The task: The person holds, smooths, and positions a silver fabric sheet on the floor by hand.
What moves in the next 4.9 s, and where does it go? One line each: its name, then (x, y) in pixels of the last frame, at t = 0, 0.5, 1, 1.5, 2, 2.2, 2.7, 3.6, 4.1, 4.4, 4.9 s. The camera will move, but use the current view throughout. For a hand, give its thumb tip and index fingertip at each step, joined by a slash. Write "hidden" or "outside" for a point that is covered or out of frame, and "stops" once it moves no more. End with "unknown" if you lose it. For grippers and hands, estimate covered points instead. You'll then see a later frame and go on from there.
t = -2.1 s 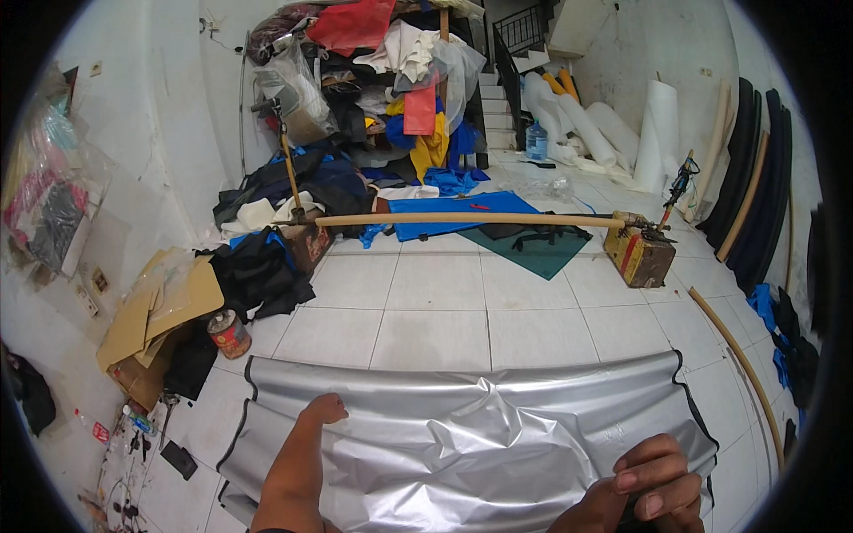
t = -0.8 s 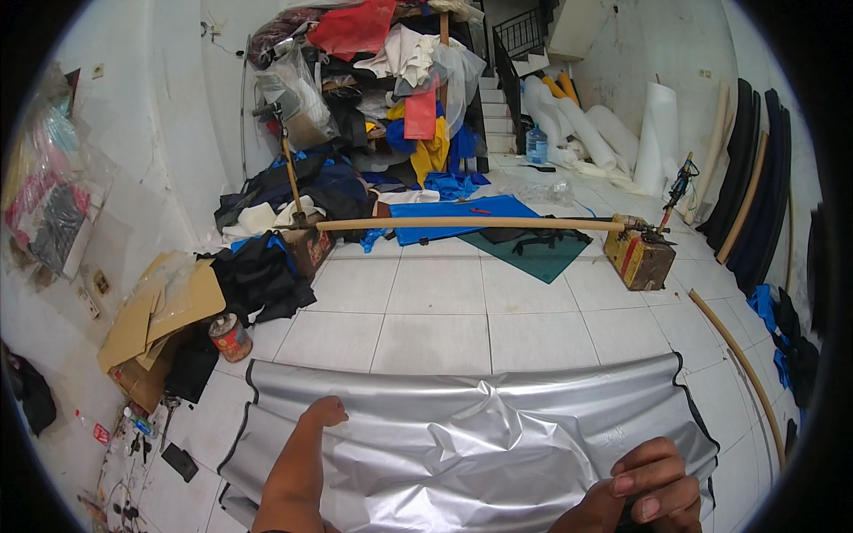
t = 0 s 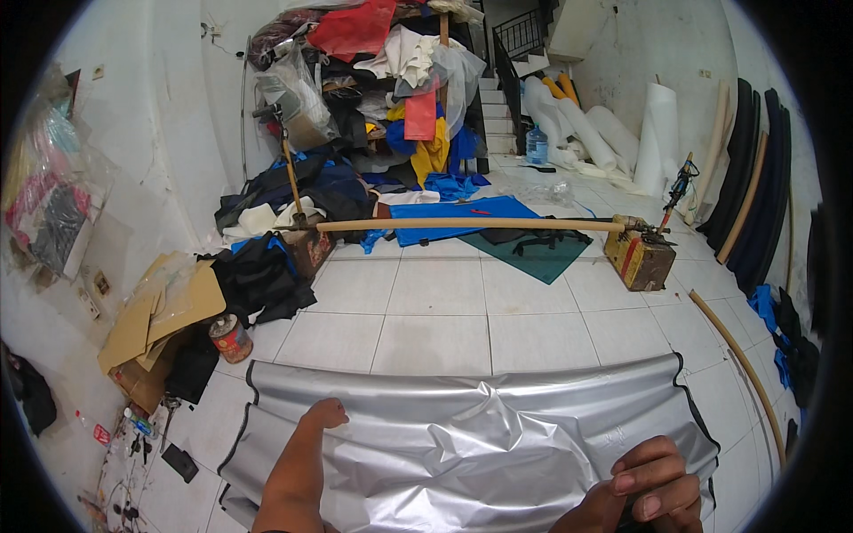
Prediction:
right hand: outside outside/(663, 529) (641, 517)/(639, 517) outside/(680, 511) outside/(694, 512) outside/(687, 514) outside/(661, 506) outside/(663, 529) outside outside/(666, 514) outside/(690, 521)

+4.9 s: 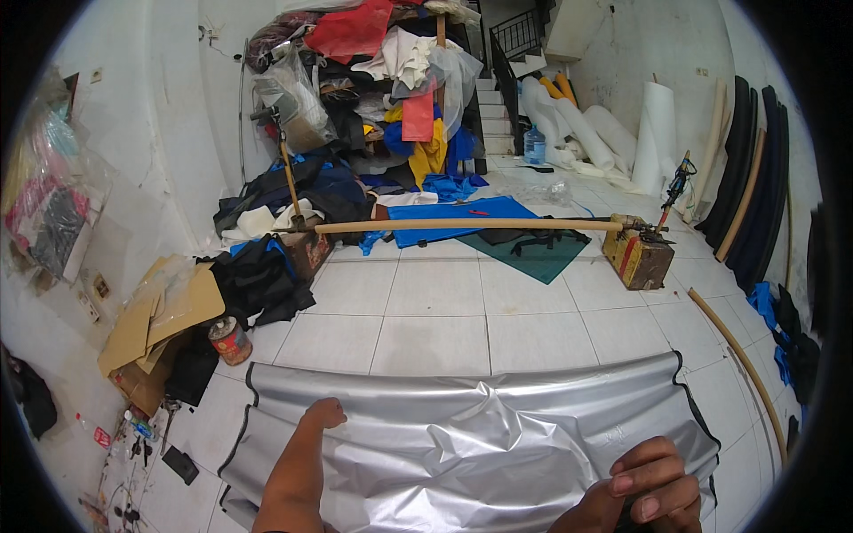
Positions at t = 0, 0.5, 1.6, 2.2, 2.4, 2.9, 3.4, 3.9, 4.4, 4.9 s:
right hand: outside/(686, 521) outside/(682, 511) outside/(685, 520) outside/(676, 519) outside/(681, 514) (661, 530)/(656, 492) outside/(656, 524) (634, 516)/(639, 518) outside/(661, 519) (638, 502)/(633, 507)

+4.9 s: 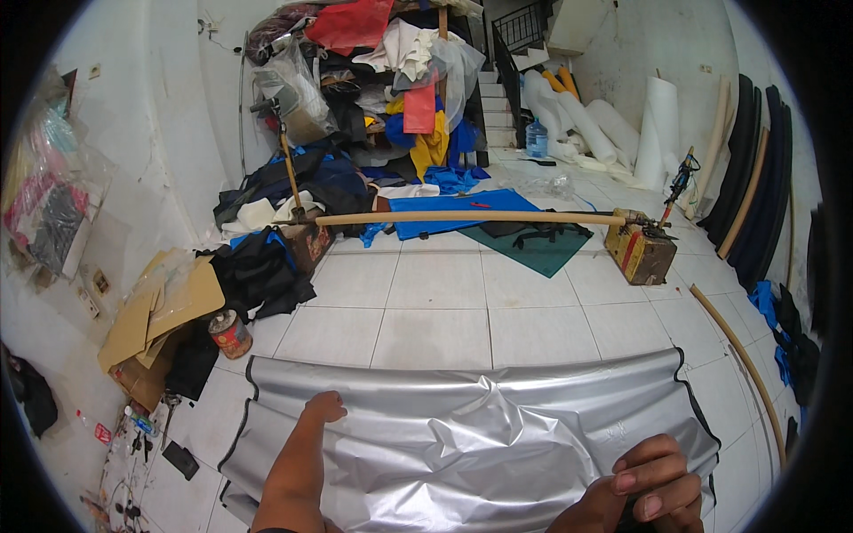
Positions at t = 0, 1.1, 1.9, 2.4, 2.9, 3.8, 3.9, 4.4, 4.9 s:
left hand: (343, 413)/(338, 405) (344, 413)/(339, 401) (349, 398)/(331, 401) (339, 393)/(331, 397) (337, 394)/(331, 398) (338, 394)/(331, 399) (339, 393)/(332, 398) (341, 396)/(332, 389) (340, 397)/(330, 383)
right hand: (644, 503)/(638, 507) (632, 518)/(634, 514) outside/(692, 522) outside/(694, 518) outside/(689, 517) outside/(692, 517) outside outside/(677, 526) outside/(698, 517)

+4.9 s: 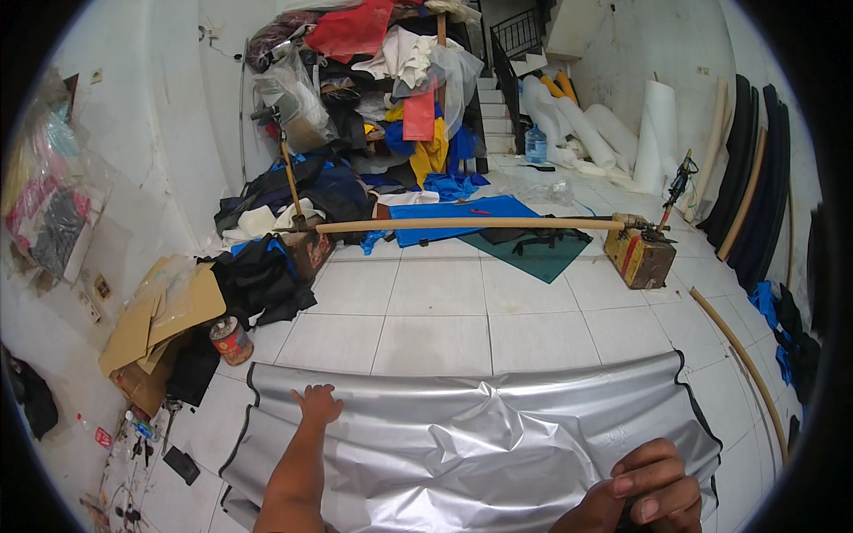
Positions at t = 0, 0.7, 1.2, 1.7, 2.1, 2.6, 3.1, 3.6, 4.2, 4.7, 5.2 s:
right hand: outside/(696, 517) outside/(688, 527) outside/(676, 508) outside/(686, 513) outside/(688, 524) outside outside/(681, 523) outside/(686, 522) outside/(687, 520) outside/(689, 521) outside/(695, 520)

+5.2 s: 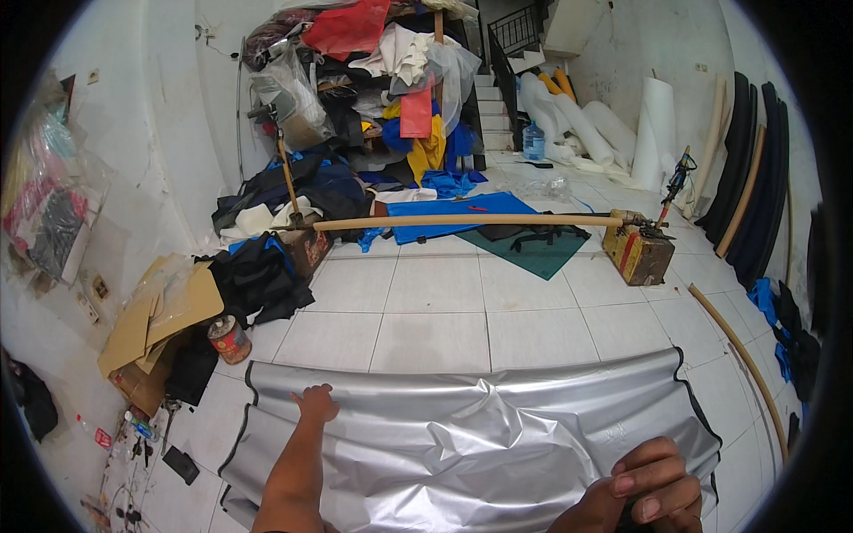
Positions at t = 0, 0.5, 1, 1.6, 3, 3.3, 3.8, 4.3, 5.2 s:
right hand: outside/(695, 519) outside/(691, 519) outside/(675, 526) outside/(693, 519) outside/(683, 519) outside/(691, 520) outside/(678, 523) outside/(696, 523) outside/(688, 528)

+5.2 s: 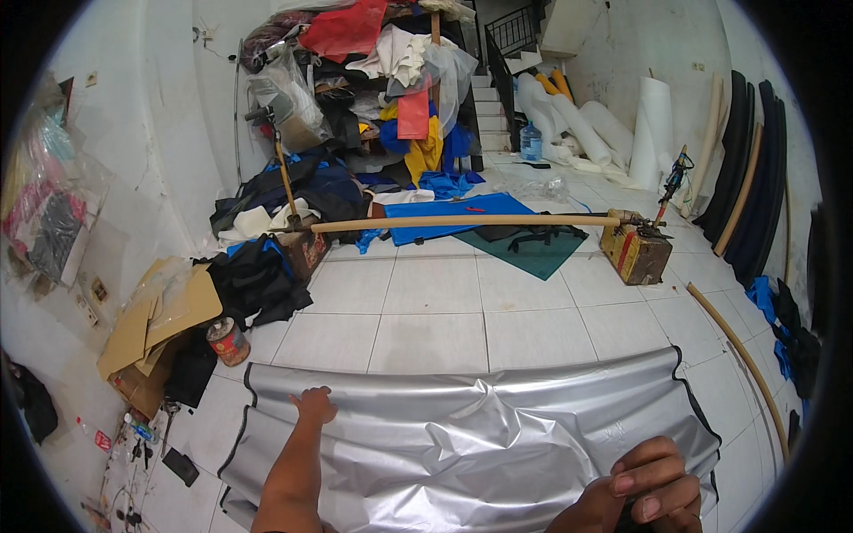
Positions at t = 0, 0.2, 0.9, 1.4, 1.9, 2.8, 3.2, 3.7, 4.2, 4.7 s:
right hand: outside/(683, 529) (641, 530)/(643, 523) outside/(695, 524) (637, 519)/(643, 515) (633, 511)/(644, 512) outside/(676, 529) outside/(685, 530) outside/(668, 517) outside outside/(667, 529)

